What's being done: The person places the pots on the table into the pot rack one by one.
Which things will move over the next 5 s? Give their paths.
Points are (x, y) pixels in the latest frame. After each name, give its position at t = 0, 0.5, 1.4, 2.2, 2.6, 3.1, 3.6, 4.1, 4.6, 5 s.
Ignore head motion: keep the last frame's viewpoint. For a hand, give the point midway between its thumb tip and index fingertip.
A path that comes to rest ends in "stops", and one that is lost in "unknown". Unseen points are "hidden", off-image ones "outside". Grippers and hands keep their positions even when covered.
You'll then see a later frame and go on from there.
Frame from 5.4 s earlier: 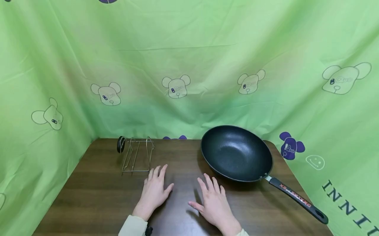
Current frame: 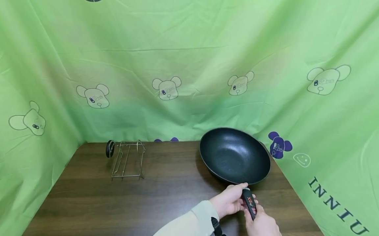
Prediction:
black wok with long handle: (235, 157) (235, 156) (234, 157) (235, 156) (236, 156) (238, 148) (235, 150) (231, 147) (229, 144) (228, 144)
left hand: (259, 186) (262, 186) (261, 186) (260, 189) (260, 190) (262, 184) (258, 184) (255, 182) (251, 179) (251, 179)
right hand: (260, 209) (261, 208) (260, 213) (259, 214) (258, 215) (258, 209) (255, 210) (252, 207) (247, 204) (247, 203)

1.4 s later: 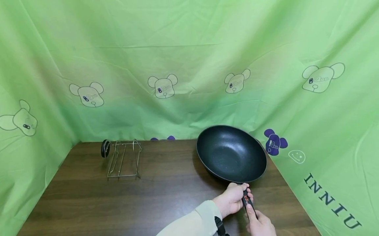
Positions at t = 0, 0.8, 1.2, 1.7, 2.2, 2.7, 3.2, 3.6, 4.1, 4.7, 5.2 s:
black wok with long handle: (232, 155) (232, 154) (233, 154) (235, 146) (232, 148) (229, 145) (226, 142) (225, 142) (223, 141) (222, 140) (221, 138)
left hand: (258, 184) (257, 186) (257, 187) (259, 181) (255, 182) (252, 180) (248, 177) (248, 177) (246, 176) (244, 175) (243, 174)
right hand: (257, 210) (256, 211) (255, 212) (256, 206) (253, 207) (249, 204) (245, 201) (244, 201) (242, 200) (240, 200) (239, 199)

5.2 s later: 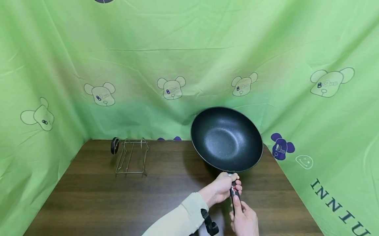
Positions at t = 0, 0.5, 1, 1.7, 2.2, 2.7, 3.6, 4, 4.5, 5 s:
black wok with long handle: (227, 140) (227, 138) (225, 138) (222, 136) (221, 136) (220, 137) (218, 135) (217, 135) stops
left hand: (248, 176) (248, 176) (246, 174) (244, 173) (242, 173) (241, 173) (240, 172) stops
right hand: (244, 201) (242, 201) (241, 199) (239, 198) (237, 198) (237, 199) (236, 198) stops

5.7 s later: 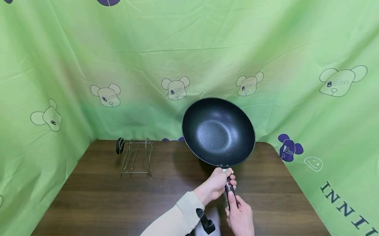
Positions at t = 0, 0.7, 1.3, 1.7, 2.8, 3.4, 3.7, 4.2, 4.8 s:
black wok with long handle: (219, 132) (218, 132) (217, 132) (216, 132) (212, 129) (210, 129) stops
left hand: (242, 171) (242, 170) (241, 171) (241, 171) (237, 168) (236, 168) stops
right hand: (238, 196) (238, 196) (237, 197) (236, 196) (234, 194) (232, 195) stops

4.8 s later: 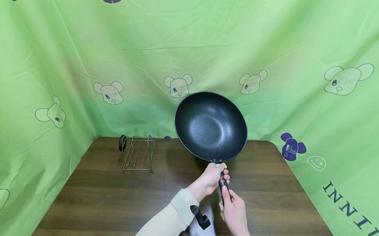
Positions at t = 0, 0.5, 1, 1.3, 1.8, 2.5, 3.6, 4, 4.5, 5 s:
black wok with long handle: (211, 127) (211, 128) (211, 128) (210, 127) (211, 126) (206, 126) (202, 125) (200, 124) (198, 123) (196, 123)
left hand: (236, 166) (235, 167) (236, 166) (236, 165) (236, 165) (231, 165) (228, 166) (226, 165) (225, 164) (223, 163)
right hand: (232, 192) (232, 193) (232, 193) (232, 192) (231, 192) (228, 192) (225, 192) (223, 191) stops

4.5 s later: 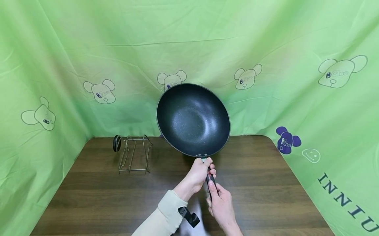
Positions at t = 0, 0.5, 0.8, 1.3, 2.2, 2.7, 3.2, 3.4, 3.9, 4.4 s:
black wok with long handle: (193, 121) (192, 120) (190, 120) (189, 120) (185, 121) (185, 120) (184, 120) (184, 120) (181, 119) (180, 119)
left hand: (221, 161) (220, 160) (219, 160) (217, 160) (214, 161) (213, 160) (213, 160) stops
right hand: (219, 187) (218, 187) (216, 186) (215, 186) (212, 187) (211, 187) stops

